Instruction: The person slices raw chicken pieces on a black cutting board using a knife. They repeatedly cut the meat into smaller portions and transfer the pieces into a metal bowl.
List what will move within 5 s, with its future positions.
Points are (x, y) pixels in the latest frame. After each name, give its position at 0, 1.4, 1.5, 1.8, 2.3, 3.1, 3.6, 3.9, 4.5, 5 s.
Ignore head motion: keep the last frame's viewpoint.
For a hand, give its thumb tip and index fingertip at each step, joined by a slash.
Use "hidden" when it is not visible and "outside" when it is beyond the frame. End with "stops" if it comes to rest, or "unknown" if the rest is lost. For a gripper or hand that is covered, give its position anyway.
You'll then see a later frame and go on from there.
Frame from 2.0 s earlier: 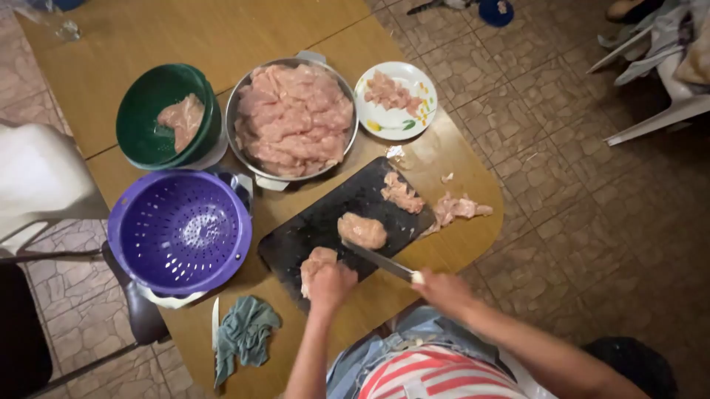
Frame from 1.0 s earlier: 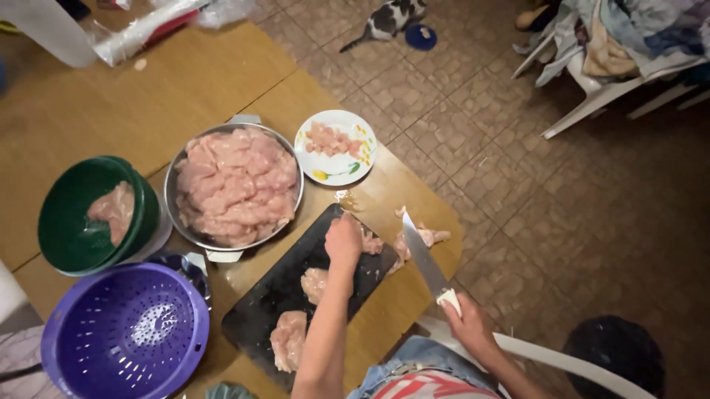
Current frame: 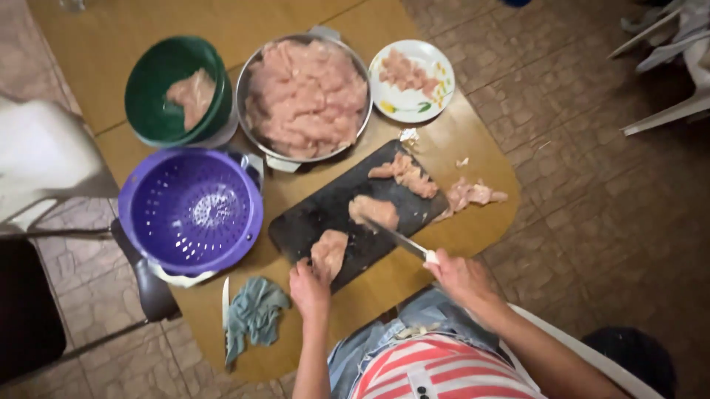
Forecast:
large white-handled knife: (406, 243) (407, 242) (405, 243) (402, 248) (396, 254) (381, 244) (371, 239) (401, 272) (360, 246) (362, 252)
flat raw chicken fillet: (328, 254) (349, 248) (348, 248) (347, 248) (345, 250) (346, 244) (346, 245) (350, 245) (347, 237) (351, 242)
left hand: (328, 269)/(306, 261) (350, 251)/(338, 239) (343, 251)/(328, 232) (376, 258)/(357, 237) (329, 275)/(302, 253) (371, 284)/(361, 240) (372, 281)/(363, 239) (371, 280)/(366, 241) (371, 286)/(357, 232) (374, 291)/(364, 238)
right hand: (427, 267)/(443, 268) (428, 269)/(442, 272) (426, 268)/(441, 271) (424, 275)/(440, 277) (417, 277)/(428, 291) (399, 267)/(411, 275) (385, 259)/(397, 271) (421, 285)/(435, 295) (373, 268)/(384, 277) (372, 278)/(387, 281)

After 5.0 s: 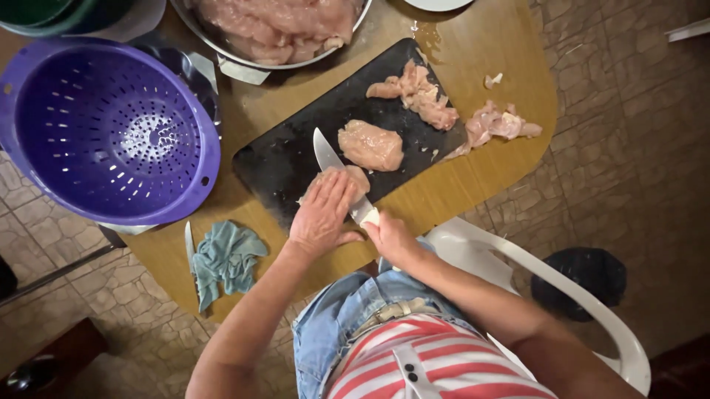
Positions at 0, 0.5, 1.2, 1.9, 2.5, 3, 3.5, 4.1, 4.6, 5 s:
large white-handled knife: (351, 191) (363, 207) (343, 208) (372, 213) (352, 203) (333, 191) (346, 213) (363, 231) (359, 232) (344, 224)
left hand: (365, 243)/(356, 183) (367, 243)/(362, 187) (336, 203)/(329, 199) (389, 248)/(367, 216) (368, 247)/(330, 192) (364, 255)/(335, 196) (364, 255)/(343, 197) (364, 254)/(334, 195) (313, 213)/(309, 209) (323, 212)/(318, 208)
right hand: (362, 223)/(379, 225) (378, 230)/(395, 229) (376, 252)/(381, 240) (402, 237)/(412, 249) (376, 231)/(392, 236) (351, 224)/(366, 230) (368, 239)/(382, 240) (393, 248)/(407, 248) (389, 258)/(406, 254) (368, 252)/(387, 252)

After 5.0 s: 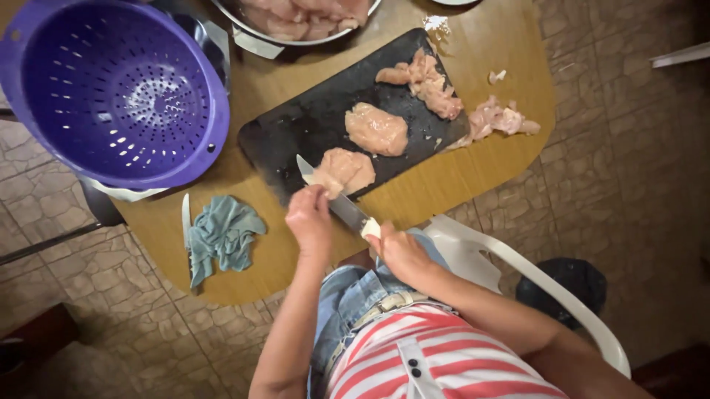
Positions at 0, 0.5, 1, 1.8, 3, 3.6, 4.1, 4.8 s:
large white-handled knife: (346, 208) (377, 217) (450, 181) (440, 162) (375, 178) (355, 166) (388, 201) (348, 168)
flat raw chicken fillet: (342, 174) (355, 173) (355, 173) (363, 175) (342, 176) (344, 167) stops
thin raw chicken slice: hidden (338, 154) (319, 38) hidden hidden hidden hidden hidden
left hand: (325, 195)/(321, 190) (345, 151)/(338, 136) (354, 15)/(343, 12) (355, 179)/(352, 169) (371, 228)/(345, 183) (364, 226)/(349, 178) stops
right hand: (368, 237)/(387, 239) (408, 239)/(422, 238) (474, 218)/(484, 233) (459, 200)/(460, 215) (399, 203)/(416, 214) (373, 196)/(391, 206) (417, 225)/(432, 233) (366, 200)/(381, 208)

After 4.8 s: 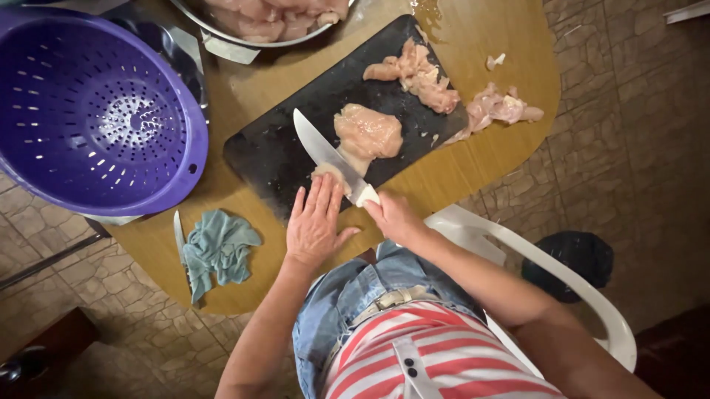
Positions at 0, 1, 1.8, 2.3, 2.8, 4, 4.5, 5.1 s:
large white-handled knife: (342, 168) (368, 200) (389, 209) (378, 230) (349, 247) (352, 213) (356, 212) (368, 166)
flat raw chicken fillet: (338, 174) (343, 177) (342, 178) (341, 170) (329, 162) (316, 171) (316, 170) (322, 160)
left hand: (363, 230)/(341, 184) (333, 196)/(334, 192) (334, 194)/(334, 192) (336, 187)/(316, 182) (295, 176)/(307, 174) (306, 212)/(301, 201) (307, 212)/(300, 203) (302, 186)/(283, 175)
right hand: (362, 202)/(378, 208) (395, 228)/(412, 227) (417, 227)/(438, 224) (407, 268)/(423, 261) (390, 286)/(408, 273) (376, 238)/(392, 233) (381, 235)/(396, 233) (395, 215)/(407, 216)

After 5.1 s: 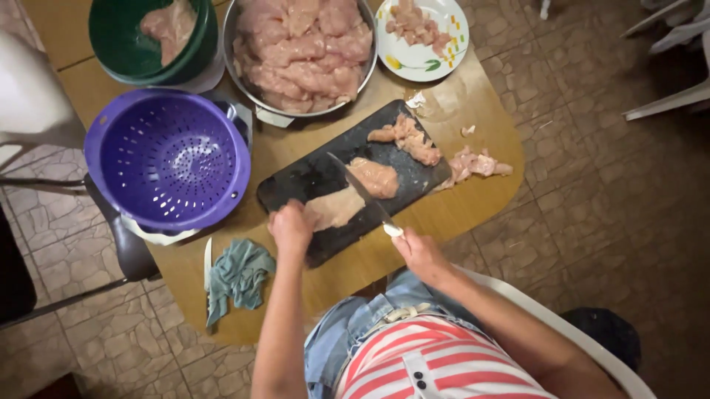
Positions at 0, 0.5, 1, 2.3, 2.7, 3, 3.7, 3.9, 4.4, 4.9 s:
large white-handled knife: (371, 201) (441, 144) (468, 113) (431, 104) (426, 97) (424, 101) (392, 199) (395, 190) (400, 183) (408, 172)
flat raw chicken fillet: (334, 208) (297, 139) outside outside outside outside outside outside hidden hidden
oval raw chicken piece: (374, 177) (374, 177) (374, 177) (374, 177) (374, 177) (374, 177) (370, 179) (376, 166) (387, 149) (389, 145)
large raw chicken breast: (170, 28) (170, 28) (170, 28) (170, 31) (166, 23) (148, 2) (291, 146) (314, 145) (337, 195) (346, 199)
left hand: (316, 223)/(302, 213) (295, 109)/(289, 103) (312, 47)/(306, 31) (197, 21)/(159, 1) (176, 13)/outside (148, 7)/outside (288, 163)/(271, 118) (311, 175)/(311, 120) (325, 211)/(306, 184) (343, 205)/(339, 200)
right hand: (393, 241)/(403, 244) (450, 187)/(446, 202) (467, 150)/(462, 167) (434, 137)/(426, 158) (431, 134)/(427, 148) (430, 140)/(425, 152) (422, 214)/(434, 213) (422, 215)/(438, 212) (419, 214)/(434, 216) (425, 211)/(436, 216)

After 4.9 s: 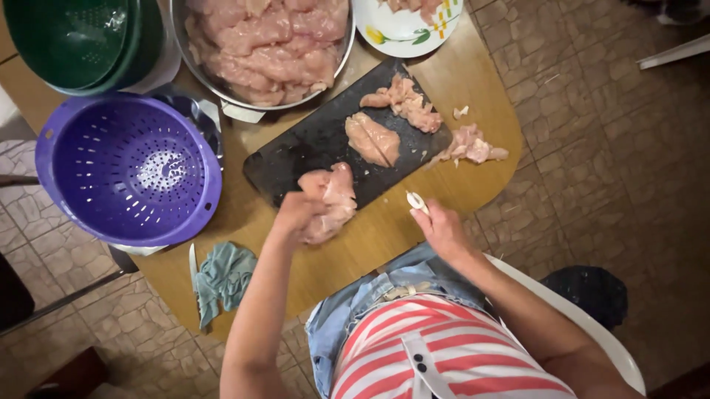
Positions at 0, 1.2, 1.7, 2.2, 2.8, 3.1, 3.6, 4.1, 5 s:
large white-handled knife: (394, 170) (365, 183) (350, 182) (338, 196) (318, 178) (345, 201) (304, 171) (363, 219) (361, 200)
large raw chicken breast: (330, 199) (324, 160) (317, 158) (317, 158) (318, 162) (318, 162) (320, 163) (331, 157) (331, 157)
left hand: (326, 209)/(322, 201) (307, 185)/(310, 178) (307, 179)/(304, 171) (307, 176)/(301, 166) (307, 177)/(300, 166) (306, 177)/(299, 168) (308, 181)/(300, 171) (301, 188)/(269, 174) (310, 202)/(285, 176)
right hand: (413, 213)/(425, 216) (393, 212)/(406, 201) (380, 224)/(392, 215) (366, 228)/(377, 226) (344, 214)/(356, 212) (370, 237)/(384, 235) (338, 201)/(347, 196) (399, 252)/(408, 248) (388, 237)/(401, 233)

